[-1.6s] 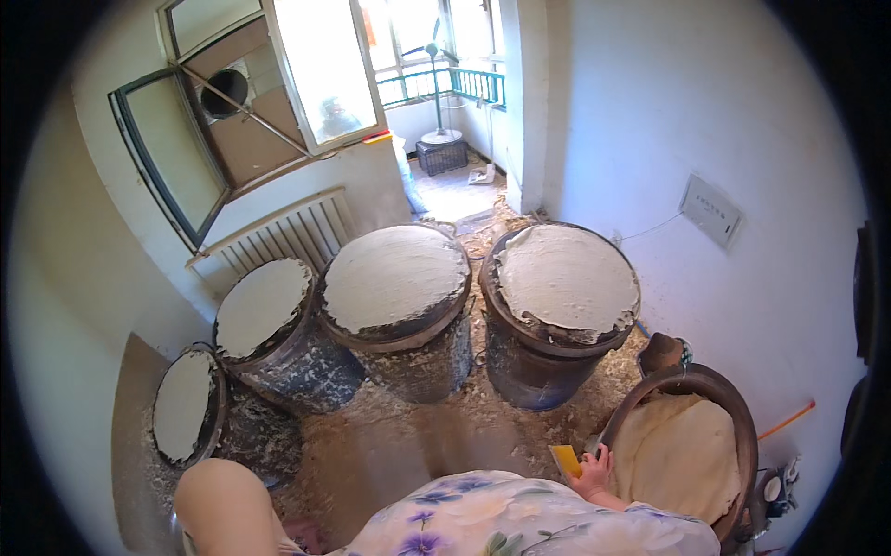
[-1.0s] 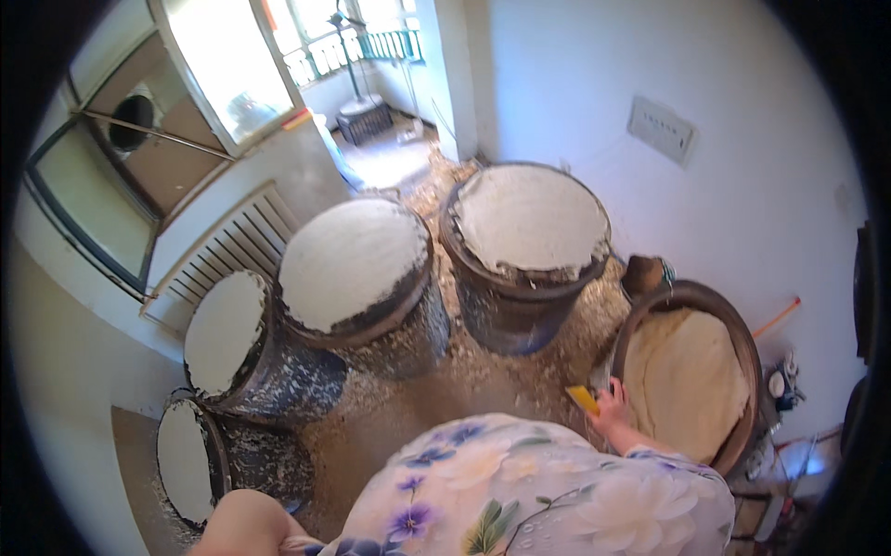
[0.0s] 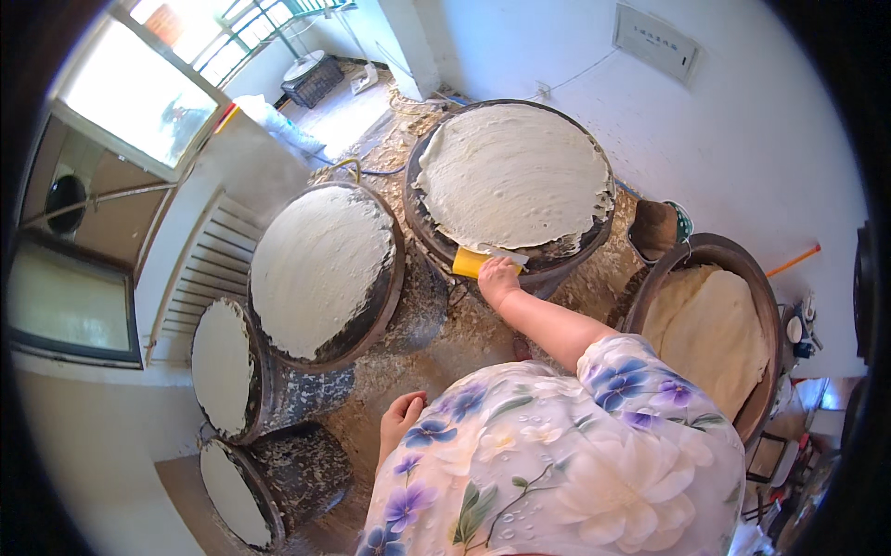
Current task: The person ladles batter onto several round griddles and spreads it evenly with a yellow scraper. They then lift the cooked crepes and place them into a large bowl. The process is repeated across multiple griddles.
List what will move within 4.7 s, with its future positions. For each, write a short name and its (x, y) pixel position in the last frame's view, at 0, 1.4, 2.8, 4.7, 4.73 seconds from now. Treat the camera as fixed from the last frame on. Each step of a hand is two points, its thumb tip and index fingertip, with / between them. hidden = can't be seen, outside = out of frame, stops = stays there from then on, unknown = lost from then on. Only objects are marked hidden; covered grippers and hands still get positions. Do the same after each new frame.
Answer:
yellow scraper: (480, 263) (629, 195) (609, 228) (638, 257) (632, 259)
left hand: (420, 400)/(425, 396) (428, 336)/(435, 337) (437, 323)/(442, 326) (432, 200)/(432, 194) (434, 211)/(435, 206)
right hand: (492, 272)/(496, 261) (645, 214)/(643, 202) (623, 232)/(623, 220) (637, 269)/(641, 256) (633, 272)/(637, 259)

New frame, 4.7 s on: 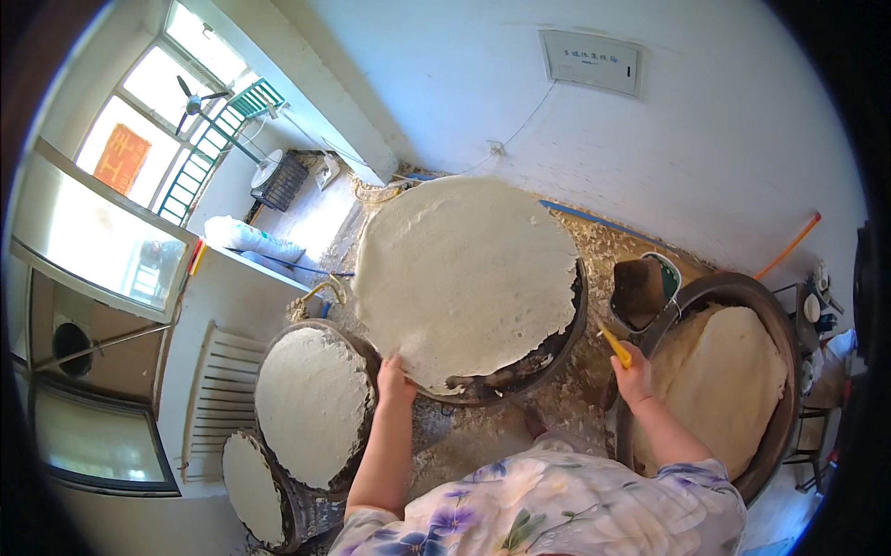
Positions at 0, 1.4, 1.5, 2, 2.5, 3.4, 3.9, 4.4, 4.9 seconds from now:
yellow scraper: (614, 345) (549, 553) (600, 535) (740, 462) (737, 433) outside outside outside outside
large round crepe: (465, 281) (469, 542) (525, 520) (707, 437) (681, 404) stops
left hand: (398, 351)/(399, 342) (451, 550)/(449, 541) (539, 529)/(538, 521) (684, 493)/(685, 489) (548, 552)/(553, 549) outside outside outside outside
right hand: (617, 359)/(619, 344) outside/(566, 551) (602, 553)/(605, 538) (737, 467)/(736, 461) (736, 433)/(735, 432) outside outside outside outside

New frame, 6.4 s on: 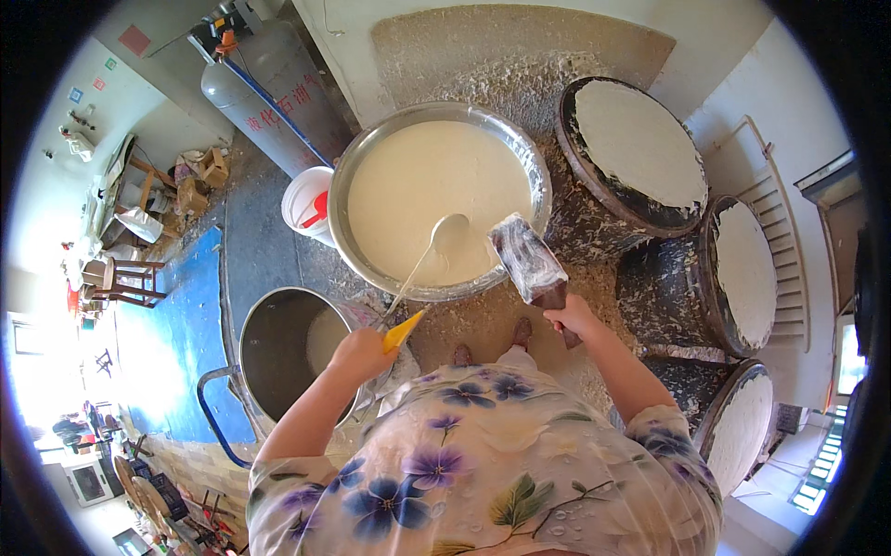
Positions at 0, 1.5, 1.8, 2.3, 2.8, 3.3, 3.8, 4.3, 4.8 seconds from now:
yellow scraper: (402, 331) (382, 338) (466, 422) (692, 520) outside (680, 553) (668, 354) hidden hidden
metal spreading spatula with wooden handle: (529, 261) (505, 246) (600, 303) (697, 552) outside outside outside outside outside
long-handled metal ladle: (432, 253) (444, 195) (537, 252) (700, 482) outside (698, 553) (693, 240) hidden hidden
left hand: (396, 354)/(376, 352) (369, 343)/(370, 322) (460, 437)/(456, 386) (691, 527)/(691, 512) (649, 555)/(653, 550) (686, 551)/(685, 545) (671, 356)/(661, 347) (567, 361)/(558, 343) (520, 404)/(527, 376)
right hand: (546, 313)/(559, 316) (493, 302)/(502, 310) (566, 352)/(572, 355) (656, 544)/(655, 545) outside outside outside outside outside

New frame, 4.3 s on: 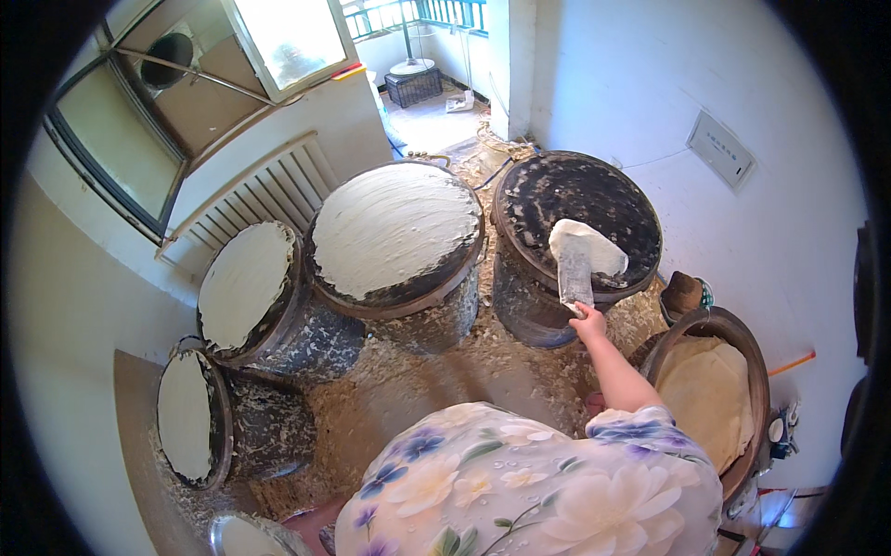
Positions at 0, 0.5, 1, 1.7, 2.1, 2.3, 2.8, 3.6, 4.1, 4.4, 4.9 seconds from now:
yellow scraper: hidden hidden hidden (330, 417) (312, 405) (385, 355) (376, 365) (391, 352) (421, 339) (406, 347) (420, 330)
metal spreading spatula with wooden handle: (575, 274) (625, 278) (590, 268) (570, 255) (631, 252) (551, 246) (641, 250) (638, 240) (590, 212) (645, 236) (547, 205)
left hand: (299, 544)/(297, 542) outside (322, 499)/(324, 495) (316, 422)/(325, 418) (303, 407)/(315, 400) (366, 359)/(382, 363) (364, 366)/(381, 370) (376, 355)/(393, 360) (405, 339)/(419, 346) (393, 348)/(408, 353) (406, 332)/(419, 333)
right hand: (577, 320)/(580, 303) (612, 317)/(618, 304) (611, 306)/(603, 296) (603, 292)/(595, 285) (609, 294)/(614, 281) (575, 292)/(570, 275) (628, 286)/(631, 272) (617, 271)/(623, 260) (609, 247)/(603, 244) (626, 264)/(631, 255) (576, 232)/(571, 230)

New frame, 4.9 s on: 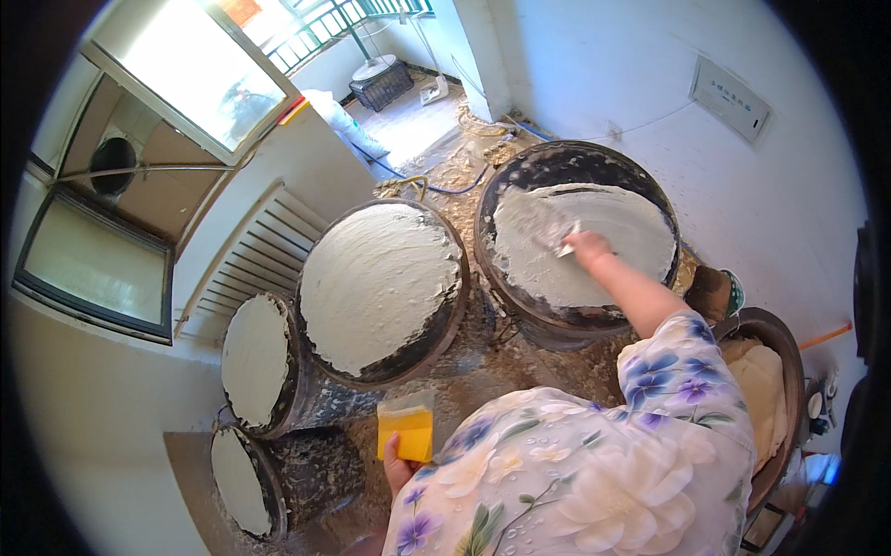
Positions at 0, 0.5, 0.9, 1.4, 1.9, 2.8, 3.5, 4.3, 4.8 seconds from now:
yellow scraper: (405, 427) (412, 417) (411, 420) (412, 411) (413, 409) (368, 371) (336, 415) outside outside
metal spreading spatula with wooden handle: (537, 221) (648, 211) (518, 221) (640, 196) (525, 200) (678, 226) (591, 146) (263, 531) outside
left hand: (392, 433)/(405, 428) (395, 420)/(413, 423) (397, 426)/(412, 422) (398, 415)/(414, 416) (400, 412)/(415, 414) (356, 373)/(367, 371) (324, 421)/(334, 418) outside outside
right hand: (575, 248)/(570, 245) (631, 248)/(636, 234) (558, 245)/(548, 239) (648, 229)/(648, 224) (558, 225)/(550, 217) (683, 268)/(680, 260) (604, 171)/(603, 171) (287, 505)/(275, 505) outside

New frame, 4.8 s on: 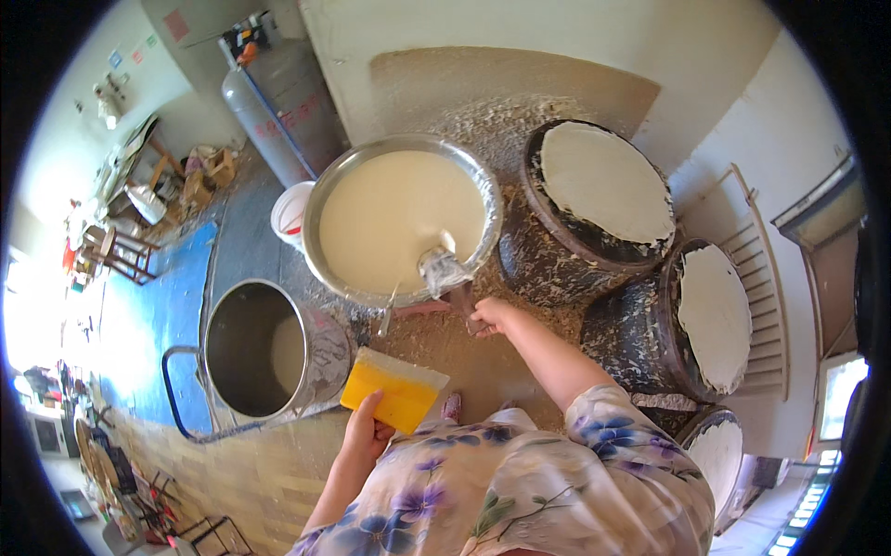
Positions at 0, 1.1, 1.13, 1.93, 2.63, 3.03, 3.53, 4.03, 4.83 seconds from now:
yellow scraper: (393, 391) (544, 227) (545, 227) (669, 211) (662, 310) (641, 320) (637, 331) (633, 338) (617, 331)
large round crepe: (606, 182) (606, 182) (606, 182) (606, 182) (606, 182) (606, 182) (611, 187) (615, 184) (694, 164)
left hand: (377, 391)/(383, 395) (545, 279)/(548, 288) (544, 277)/(548, 286) (532, 263)/(532, 273) (517, 183)/(505, 186) (514, 173)/(507, 177) (519, 162)/(509, 163) (530, 150)/(525, 151) (670, 112)/(663, 109)
right hand: (468, 319)/(465, 316) (545, 242)/(552, 234) (547, 242)/(555, 234) (674, 231)/(676, 232) (662, 322)/(665, 319) (644, 339)/(647, 336) (637, 348)/(640, 344) (633, 354)/(634, 353) (615, 349)/(616, 350)

